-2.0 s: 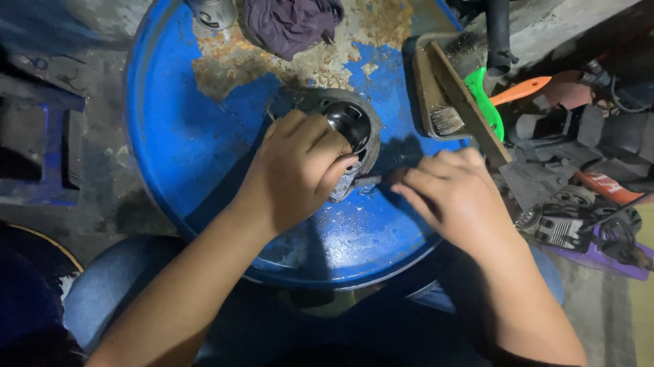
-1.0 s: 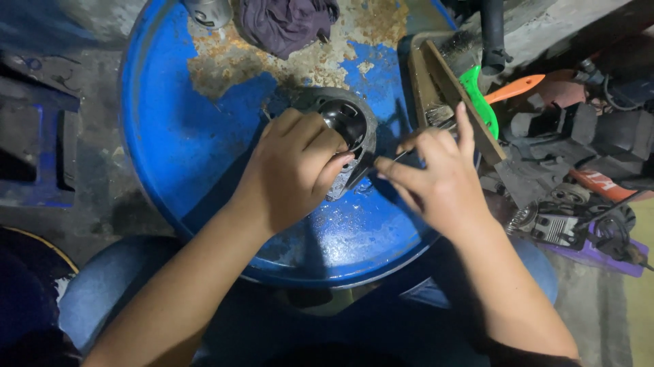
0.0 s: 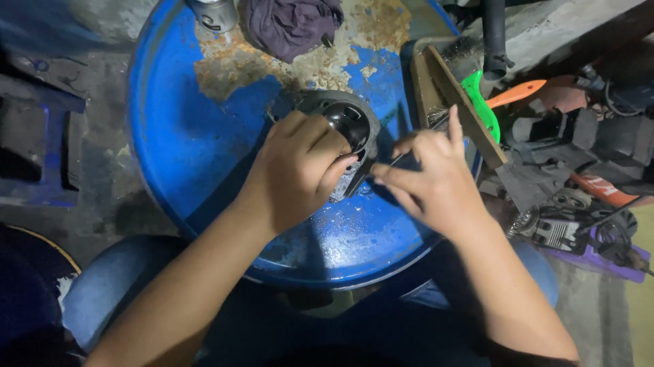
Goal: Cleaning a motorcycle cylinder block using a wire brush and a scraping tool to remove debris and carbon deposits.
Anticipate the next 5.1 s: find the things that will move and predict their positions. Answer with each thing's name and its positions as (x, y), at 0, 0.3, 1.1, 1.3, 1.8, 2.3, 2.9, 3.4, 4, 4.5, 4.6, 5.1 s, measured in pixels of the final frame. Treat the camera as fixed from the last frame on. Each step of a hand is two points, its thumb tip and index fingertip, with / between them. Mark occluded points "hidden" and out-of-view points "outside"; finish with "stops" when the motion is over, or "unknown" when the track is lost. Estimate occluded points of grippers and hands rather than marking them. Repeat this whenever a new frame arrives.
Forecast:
small dark wire brush: (393, 162) (388, 166) (413, 139) (418, 128) (419, 120) (406, 136) (402, 150) (394, 164) (392, 163) (410, 144) (406, 151) (385, 170)
right hand: (377, 182)/(375, 174) (371, 185)/(369, 180) (391, 157)/(390, 147) (399, 143)/(399, 131) (401, 130)/(398, 122) (388, 158)/(385, 150) (385, 168)/(383, 154) (378, 182)/(377, 172) (377, 183)/(378, 175) (393, 160)/(390, 151) (389, 167)/(387, 155) (368, 190)/(365, 182)

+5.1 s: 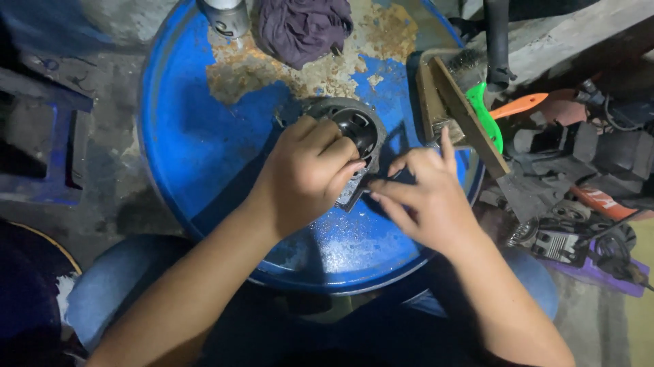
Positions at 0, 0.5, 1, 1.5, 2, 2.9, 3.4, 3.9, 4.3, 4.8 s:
small dark wire brush: (390, 177) (391, 177) (408, 159) (401, 159) (407, 156) (408, 153) (421, 134) (424, 127) (425, 124) (414, 138)
right hand: (374, 197)/(370, 189) (371, 200)/(371, 194) (387, 176)/(388, 166) (383, 176)/(380, 168) (386, 177)/(387, 164) (387, 171)/(388, 165) (401, 148)/(404, 138) (407, 136)/(406, 129) (407, 135)/(404, 130) (396, 159)/(396, 147)

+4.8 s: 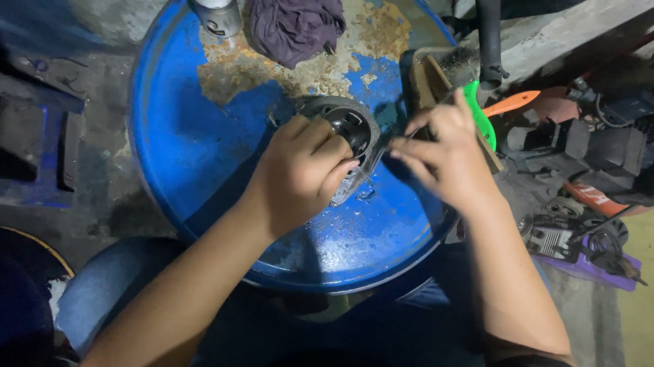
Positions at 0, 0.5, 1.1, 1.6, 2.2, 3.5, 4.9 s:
small dark wire brush: (409, 137) (384, 168) (393, 158) (394, 155) (405, 139) (406, 142) (390, 153)
right hand: (392, 158)/(391, 146) (370, 183)/(376, 179) (385, 164)/(391, 162) (386, 160)/(393, 159) (391, 151)/(401, 147) (393, 154)/(407, 153) (378, 170)/(387, 164)

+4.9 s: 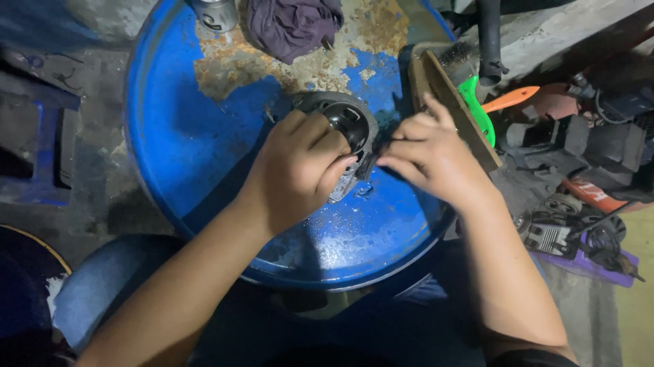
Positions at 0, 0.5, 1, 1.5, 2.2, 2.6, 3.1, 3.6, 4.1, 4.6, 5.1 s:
grey metal cylinder block: (330, 139) (330, 138) (331, 139) (331, 139) (313, 146) stops
small dark wire brush: (388, 149) (384, 155) (366, 184) (372, 192) (391, 178) (386, 180) (387, 173) (389, 170) (386, 178) (394, 162) (400, 159)
left hand: (348, 153)/(335, 155) (348, 152)/(334, 154) (350, 149)/(331, 158) (355, 147)/(328, 166) (343, 144)/(319, 166) (344, 144)/(320, 164) (345, 146)/(320, 165) (337, 152)/(323, 163) (335, 166)/(331, 119) (319, 166)/(318, 103) (320, 163)/(322, 111)
right hand: (376, 166)/(386, 160) (373, 178)/(388, 175) (352, 202)/(371, 200) (350, 208)/(375, 212) (378, 186)/(398, 190) (375, 193)/(395, 195) (377, 183)/(394, 181) (381, 181)/(398, 181) (370, 195)/(381, 189) (378, 175)/(393, 172) (390, 169)/(406, 167)

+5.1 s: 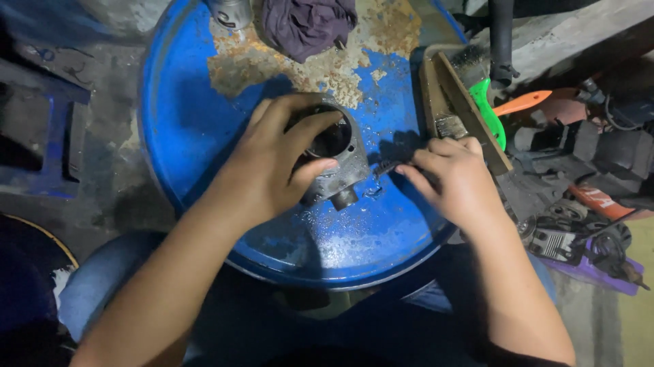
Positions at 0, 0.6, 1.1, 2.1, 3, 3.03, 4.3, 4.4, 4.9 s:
grey metal cylinder block: (328, 149) (339, 156) stops
small dark wire brush: (409, 161) (413, 160) (388, 185) (362, 198) (390, 165) (393, 159) stops
left hand: (331, 163)/(335, 111) (361, 175)/(333, 120) (344, 175)/(335, 118) (342, 177)/(330, 130) (340, 177)/(331, 124) (340, 177)/(331, 125) (340, 178)/(335, 130) stops
right hand: (399, 171)/(415, 169) (406, 158)/(426, 166) (375, 188)/(400, 193) (347, 212)/(369, 210) (375, 167)/(401, 165) (378, 160)/(405, 160) (385, 150)/(410, 165) stops

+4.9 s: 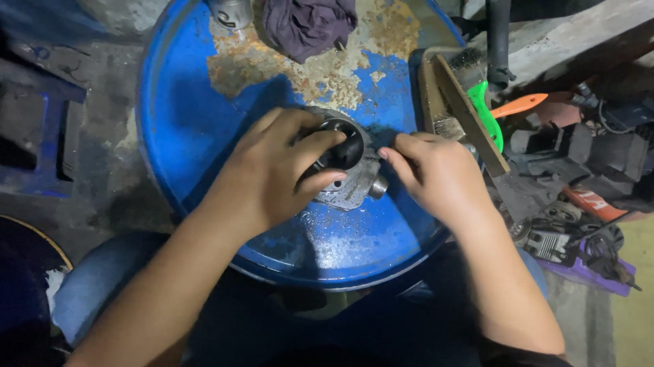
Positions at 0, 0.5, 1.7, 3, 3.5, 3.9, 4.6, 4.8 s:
small dark wire brush: (396, 156) (391, 146) (392, 149) (410, 143) (397, 139) (391, 145) (378, 177) (390, 168)
left hand: (339, 176)/(338, 133) (341, 176)/(337, 132) (338, 176)/(334, 126) (328, 157)/(323, 151) (335, 168)/(324, 154) (327, 165)/(332, 129) (331, 176)/(339, 118) (334, 176)/(345, 120)
right hand: (384, 152)/(411, 167) (380, 144)/(403, 154) (383, 144)/(403, 153) (419, 153)/(408, 140) (394, 136)/(392, 134) (388, 142)/(388, 146) (381, 187)/(378, 180) (393, 172)/(391, 161)

